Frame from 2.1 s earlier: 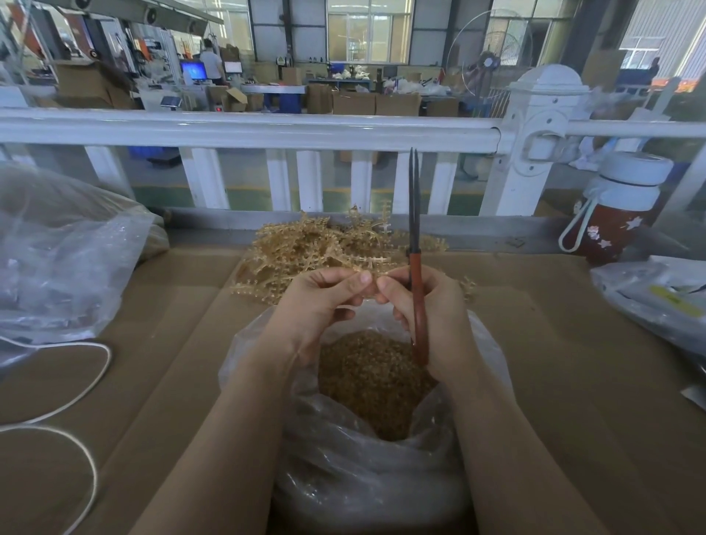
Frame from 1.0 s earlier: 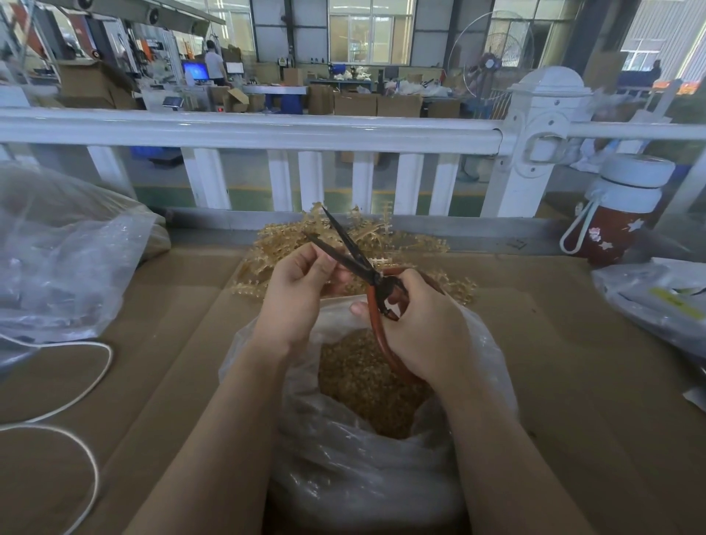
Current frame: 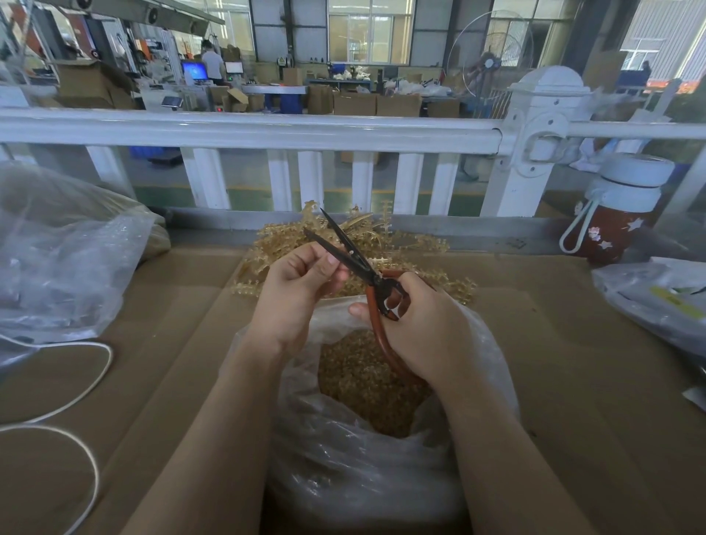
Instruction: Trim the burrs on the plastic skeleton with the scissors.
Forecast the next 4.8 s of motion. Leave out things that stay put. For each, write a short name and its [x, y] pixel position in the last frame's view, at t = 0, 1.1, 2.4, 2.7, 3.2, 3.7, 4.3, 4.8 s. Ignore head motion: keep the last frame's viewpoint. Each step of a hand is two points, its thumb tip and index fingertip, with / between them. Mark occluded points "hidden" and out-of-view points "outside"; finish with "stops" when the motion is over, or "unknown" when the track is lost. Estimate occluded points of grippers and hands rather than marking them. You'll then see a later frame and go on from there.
red-handled scissors: [378, 283] [376, 286] [376, 283] [400, 264] [400, 263] [388, 266] [381, 283] [381, 284]
amber plastic skeleton: [335, 254] [329, 252] [334, 255] [367, 273] [365, 271] [355, 263] [341, 261] [340, 260]
left hand: [338, 258]/[347, 262] [328, 262]/[338, 264] [333, 256]/[335, 259] [373, 283]/[375, 278] [369, 271]/[374, 270] [356, 266]/[357, 270] [341, 265]/[351, 267] [337, 262]/[346, 270]
right hand: [349, 305]/[378, 289] [350, 310]/[386, 298] [349, 306]/[379, 302] [374, 282]/[378, 294] [377, 286]/[379, 293] [362, 290]/[381, 287] [356, 307]/[392, 294] [354, 305]/[391, 297]

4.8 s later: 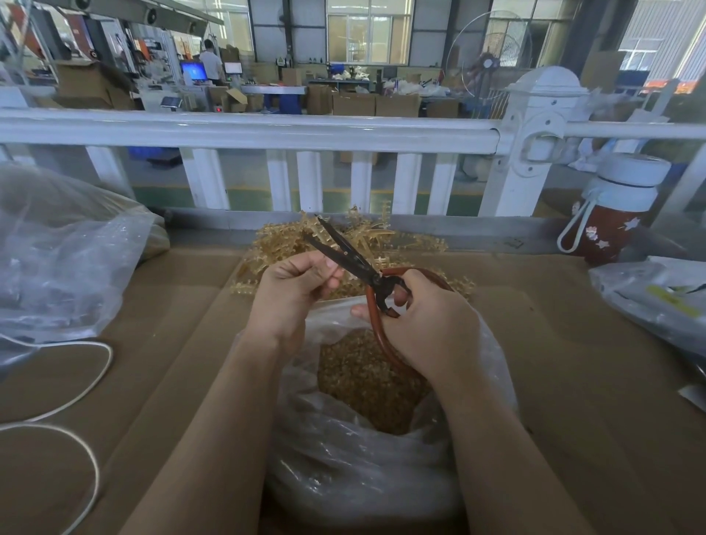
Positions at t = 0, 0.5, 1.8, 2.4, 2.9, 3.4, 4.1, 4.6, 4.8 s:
amber plastic skeleton: [338, 260] [336, 261] [354, 271] [331, 266] [332, 264] [333, 261] [340, 272] stops
left hand: [335, 262]/[343, 270] [338, 259]/[343, 269] [352, 270]/[354, 285] [330, 268]/[333, 274] [333, 266]/[335, 266] [335, 261]/[337, 261] [339, 276]/[340, 274] stops
right hand: [351, 305]/[389, 296] [352, 306]/[389, 301] [360, 295]/[368, 291] [343, 309]/[384, 295] [346, 305]/[388, 299] [347, 302]/[389, 303] [346, 310]/[385, 292] [344, 304]/[383, 289] [346, 307]/[383, 297]

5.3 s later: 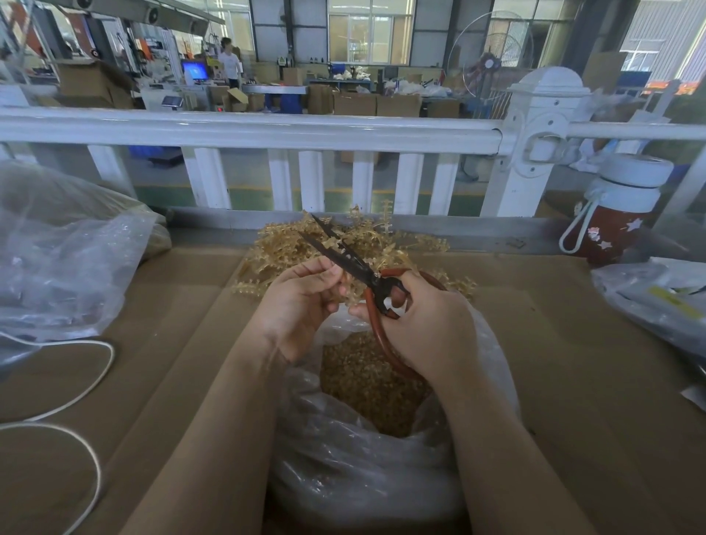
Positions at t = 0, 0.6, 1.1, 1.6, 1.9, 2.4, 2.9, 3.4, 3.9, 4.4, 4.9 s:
red-handled scissors: [376, 283] [386, 276] [400, 265] [393, 266] [378, 284] [378, 284] [377, 286] [378, 286] [377, 286] [383, 281] [409, 264]
amber plastic skeleton: [343, 268] [333, 264] [364, 274] [354, 270] [340, 267] [340, 265] [337, 264] [335, 263] [335, 263] [325, 261] [295, 258]
left hand: [344, 274]/[345, 270] [322, 259]/[322, 263] [369, 288]/[355, 278] [350, 262]/[354, 269] [338, 269]/[350, 271] [338, 268]/[345, 272] [325, 256]/[341, 258] [323, 259]/[344, 260] [324, 261]/[338, 270] [316, 252]/[332, 256] [277, 239]/[292, 238]
right hand: [350, 305]/[386, 294] [364, 291]/[382, 304] [376, 285]/[378, 290] [370, 284]/[383, 292] [349, 308]/[387, 291] [353, 303]/[391, 295] [349, 307]/[383, 294] [349, 309]/[386, 294] [352, 305]/[388, 297] [354, 302]/[386, 291] [380, 279]/[404, 283]

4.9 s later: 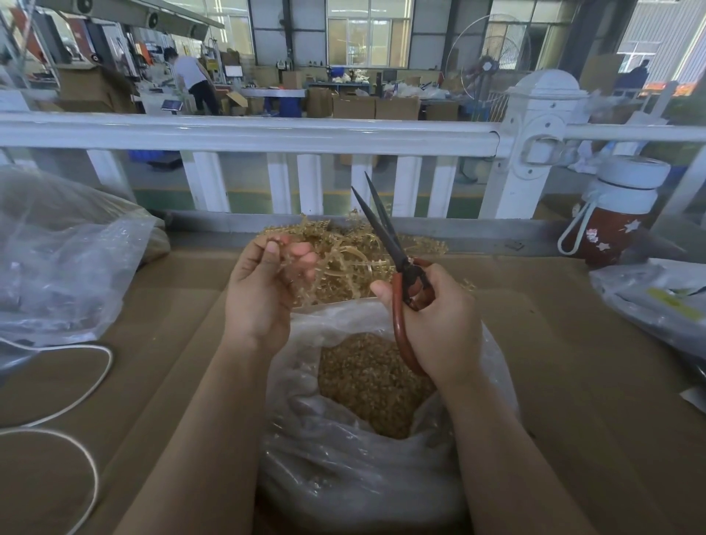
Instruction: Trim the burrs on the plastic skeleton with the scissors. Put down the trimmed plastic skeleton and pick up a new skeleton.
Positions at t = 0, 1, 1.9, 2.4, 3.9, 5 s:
red-handled scissors: [405, 268] [396, 274] [390, 276] [398, 267] [459, 247] [447, 250]
amber plastic skeleton: [291, 263] [215, 316] [195, 338] stops
amber plastic skeleton: hidden hidden [294, 280] [308, 269] [380, 272] [355, 260]
left hand: [273, 243]/[289, 243] [148, 306]/[156, 294] [284, 288]/[292, 284] [304, 263]/[291, 258] [354, 265]/[347, 303] [359, 272]/[347, 280]
right hand: [376, 283]/[400, 287] [367, 293]/[396, 292] [361, 294]/[393, 297] [369, 281]/[383, 294] [408, 271]/[409, 259] [404, 264]/[404, 271]

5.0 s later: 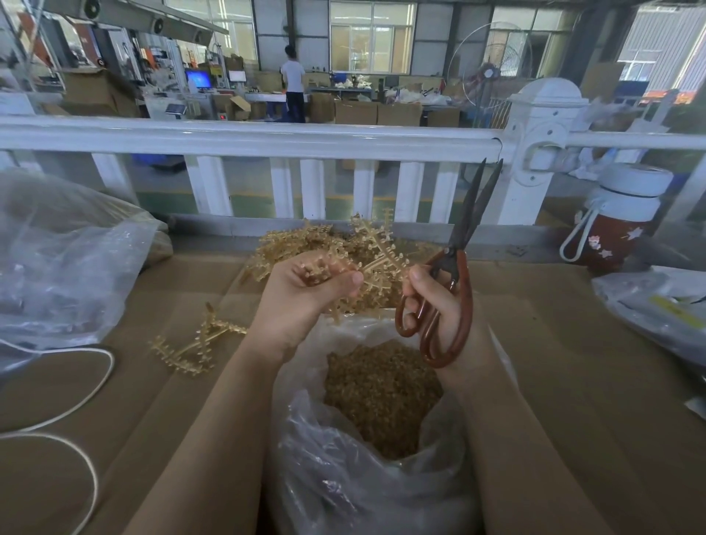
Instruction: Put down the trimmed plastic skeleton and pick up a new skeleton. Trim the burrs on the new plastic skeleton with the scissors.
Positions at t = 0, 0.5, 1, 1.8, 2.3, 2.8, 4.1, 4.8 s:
red-handled scissors: [452, 256] [454, 256] [444, 260] [441, 261] [435, 262] [431, 264] [385, 297] [384, 303]
amber plastic skeleton: [360, 266] [357, 265] [352, 266] [355, 261] [358, 275] [373, 283] [335, 282] [326, 279]
left hand: [364, 278]/[352, 286] [356, 272]/[345, 284] [349, 265]/[351, 281] [354, 268]/[347, 266] [374, 302]/[357, 276] [394, 324]/[390, 315] [360, 286]/[362, 299] [346, 276]/[349, 286]
right hand: [409, 270]/[408, 277] [409, 271]/[406, 275] [396, 284]/[394, 282] [394, 282]/[394, 284] [391, 280]/[390, 293] [388, 282]/[387, 292] [354, 321]/[384, 315] [353, 331]/[384, 312]

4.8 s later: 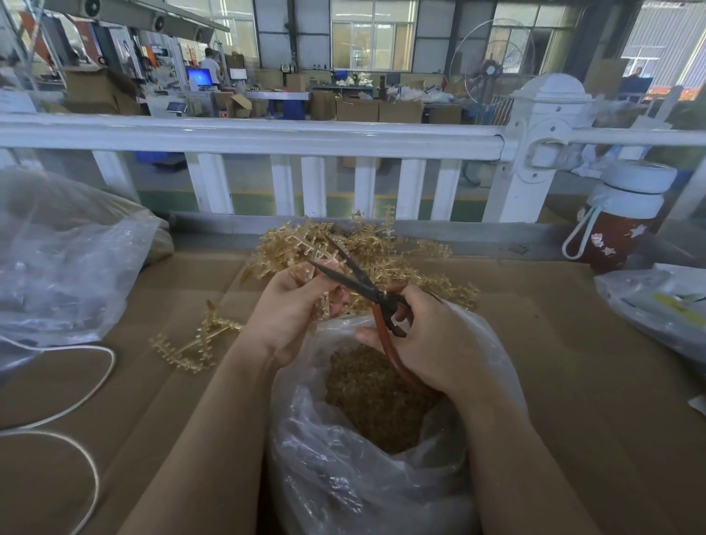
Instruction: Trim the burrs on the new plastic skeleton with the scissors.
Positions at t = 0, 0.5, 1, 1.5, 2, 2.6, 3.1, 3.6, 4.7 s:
red-handled scissors: [384, 301] [383, 297] [383, 295] [383, 295] [384, 295] [390, 285] [392, 279] [389, 279] [383, 290]
amber plastic skeleton: [327, 277] [322, 273] [322, 272] [324, 273] [324, 275] [329, 275] [351, 284] [352, 281] [332, 267]
left hand: [346, 274]/[349, 283] [347, 276]/[354, 281] [348, 275]/[353, 279] [350, 278]/[354, 282] [352, 281]/[354, 286] [356, 281]/[349, 281] [375, 306]/[376, 296] [369, 287]/[369, 289] [341, 269]/[342, 280]
right hand: [353, 329]/[385, 309] [352, 325]/[385, 301] [353, 322]/[382, 296] [352, 323]/[381, 295] [356, 323]/[378, 296] [361, 309]/[385, 311] [372, 303]/[375, 303] [371, 310]/[375, 307] [351, 317]/[388, 302]

